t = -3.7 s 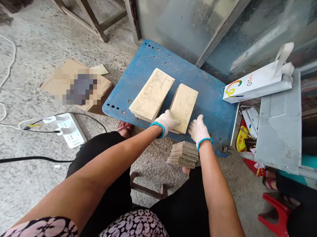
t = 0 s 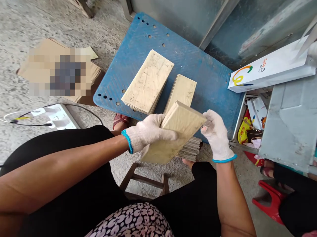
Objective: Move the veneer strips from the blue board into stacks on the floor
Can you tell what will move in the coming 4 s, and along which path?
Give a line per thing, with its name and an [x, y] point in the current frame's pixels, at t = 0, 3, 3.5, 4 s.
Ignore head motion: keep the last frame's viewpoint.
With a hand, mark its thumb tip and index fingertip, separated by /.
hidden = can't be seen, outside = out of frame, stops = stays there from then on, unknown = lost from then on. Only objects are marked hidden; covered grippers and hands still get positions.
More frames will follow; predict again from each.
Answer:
bundle of pale veneer strips: [173, 132] [159, 133] [163, 132] [163, 132]
bundle of pale veneer strips: [181, 93] [181, 93] [181, 93] [182, 100]
right hand: [202, 127]/[207, 113] [160, 136]/[165, 127] [161, 132]/[164, 129] [193, 111]/[187, 112]

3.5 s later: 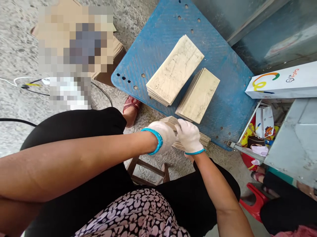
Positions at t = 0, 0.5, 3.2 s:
bundle of pale veneer strips: [202, 95] [203, 96] [188, 146]
right hand: [177, 125]/[179, 121] [211, 110]/[204, 109] [198, 156]/[196, 134]

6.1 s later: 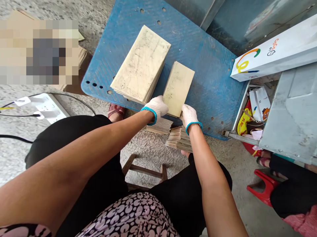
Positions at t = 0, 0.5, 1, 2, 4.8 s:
bundle of pale veneer strips: [178, 89] [181, 91] [183, 93] [191, 101] [162, 124]

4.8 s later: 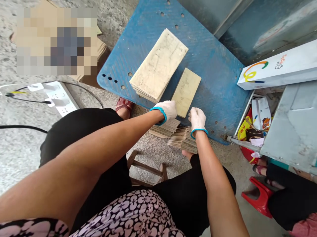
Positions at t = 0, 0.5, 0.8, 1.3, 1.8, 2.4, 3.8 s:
bundle of pale veneer strips: [186, 92] [193, 92] [193, 91] [196, 89] [199, 87] [188, 101] hidden
left hand: [175, 115]/[175, 109] [174, 109]/[172, 105] [178, 110]/[175, 105] [187, 100]/[179, 104] [195, 98]/[188, 99] [185, 124]/[172, 120] [157, 194]/[157, 174]

